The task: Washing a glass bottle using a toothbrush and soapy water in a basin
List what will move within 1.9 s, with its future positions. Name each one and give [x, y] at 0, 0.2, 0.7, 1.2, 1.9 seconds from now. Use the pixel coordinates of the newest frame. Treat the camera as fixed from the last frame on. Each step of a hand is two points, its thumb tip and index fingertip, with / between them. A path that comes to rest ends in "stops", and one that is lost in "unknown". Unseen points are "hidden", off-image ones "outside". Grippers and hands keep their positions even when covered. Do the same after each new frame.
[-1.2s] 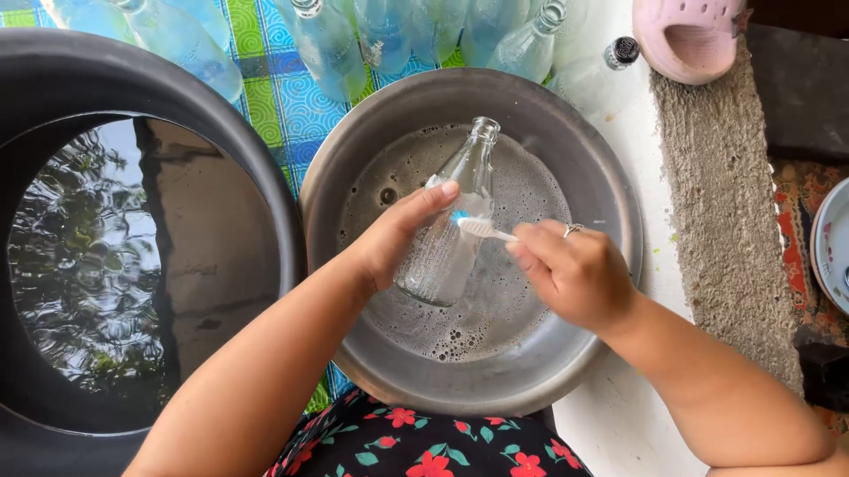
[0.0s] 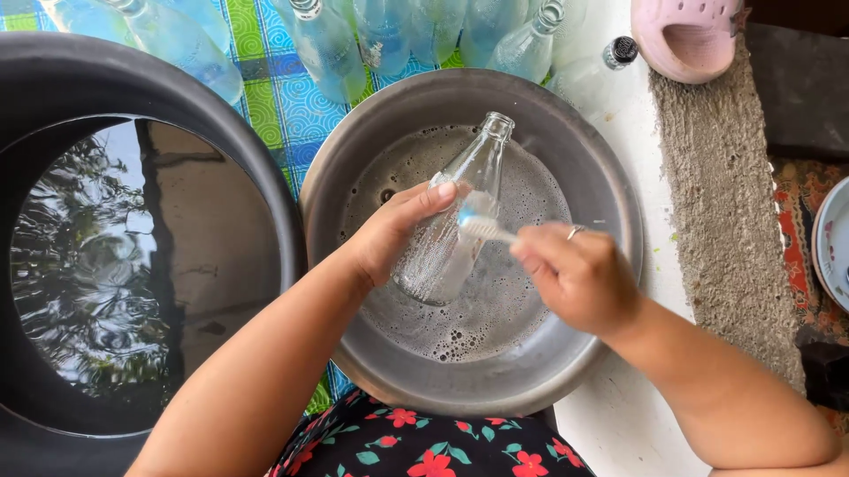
white toothbrush with blue tip: [501, 235] [492, 248] [502, 234] [490, 261] [488, 256]
left hand: [456, 192]/[471, 191] [453, 188]/[465, 182] [449, 185]/[463, 178] [447, 187]/[457, 176] [443, 175]/[457, 185]
right hand: [525, 246]/[518, 250] [516, 255]/[510, 259] [523, 248]/[521, 252] [514, 268]/[514, 263] [509, 260]/[511, 263]

